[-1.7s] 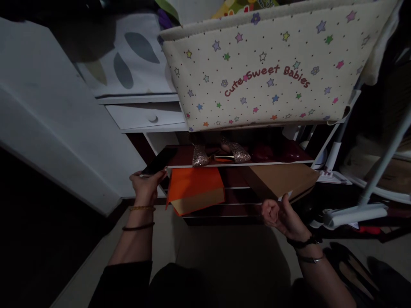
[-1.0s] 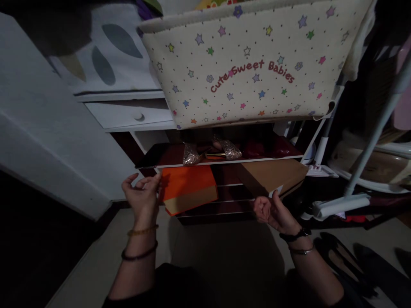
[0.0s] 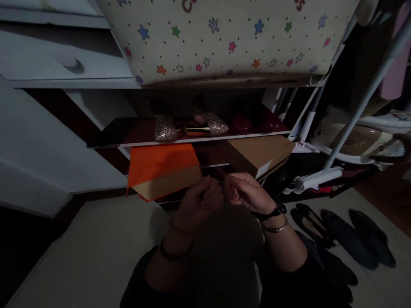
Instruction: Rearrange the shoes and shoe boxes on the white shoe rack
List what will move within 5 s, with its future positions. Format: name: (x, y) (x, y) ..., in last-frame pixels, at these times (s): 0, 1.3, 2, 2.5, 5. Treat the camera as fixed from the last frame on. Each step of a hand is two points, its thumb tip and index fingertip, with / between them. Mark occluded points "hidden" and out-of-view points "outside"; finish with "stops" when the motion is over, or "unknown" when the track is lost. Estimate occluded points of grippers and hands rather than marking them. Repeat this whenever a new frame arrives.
brown cardboard shoe box: (258, 155) (260, 157) (254, 154) (254, 179) (245, 156)
left hand: (213, 175)/(204, 199) (229, 186)/(229, 184) (230, 183)/(231, 182) (204, 171)/(217, 173) (221, 156)/(218, 149)
right hand: (229, 176)/(236, 194) (282, 161)/(284, 149) (252, 182)/(247, 166) (265, 239)/(262, 235) (272, 160)/(278, 155)

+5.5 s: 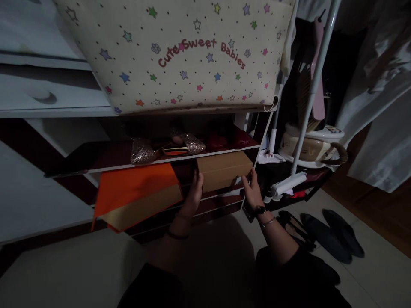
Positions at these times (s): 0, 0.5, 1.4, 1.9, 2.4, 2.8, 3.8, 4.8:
orange shoe box: (137, 196) (137, 196) (124, 241) (139, 240) (150, 231) (153, 222) (156, 192) (166, 185)
right hand: (243, 176)/(250, 166) (211, 209)/(206, 190) (156, 280)/(128, 286) (177, 297)/(215, 225) (187, 250)/(206, 212) (187, 240)/(192, 225) unknown

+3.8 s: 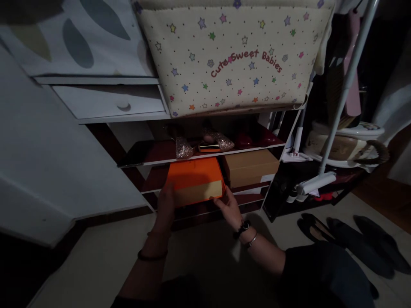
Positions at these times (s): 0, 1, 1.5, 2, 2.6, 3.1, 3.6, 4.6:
orange shoe box: (195, 181) (206, 172) (206, 169) stops
glittery gold high-heeled shoe: (184, 148) (184, 148) (184, 148) (184, 148) (182, 148) (173, 136) (171, 140) hidden
glittery gold high-heeled shoe: (221, 141) (221, 141) (221, 141) (221, 141) (219, 141) (208, 135) (209, 136) (198, 136)
left hand: (171, 181)/(177, 180) (178, 174)/(183, 175) unknown

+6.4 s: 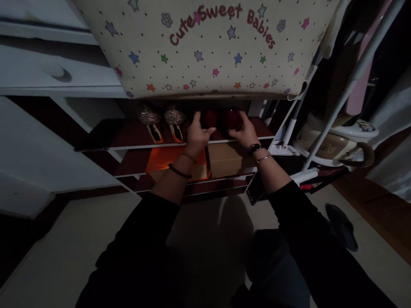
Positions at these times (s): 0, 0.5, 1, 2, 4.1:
left hand: (217, 129)/(202, 111) (219, 127)/(205, 112) (217, 131)/(200, 112) (212, 180)/(211, 173) (217, 202)/(210, 217)
right hand: (223, 130)/(231, 111) (225, 129)/(232, 113) (229, 130)/(238, 112) (212, 179)/(211, 173) (212, 201)/(222, 213)

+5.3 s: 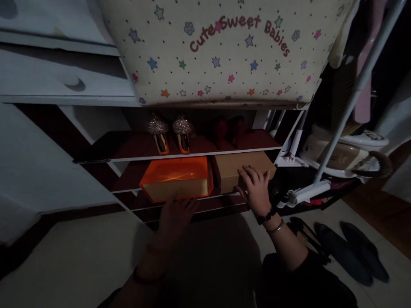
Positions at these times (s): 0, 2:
brown cardboard shoe box: (243, 170) (281, 210)
orange shoe box: (177, 178) (155, 186)
left hand: (179, 193)/(183, 193) (165, 201)/(166, 200)
right hand: (240, 184)/(239, 170) (305, 263)/(337, 239)

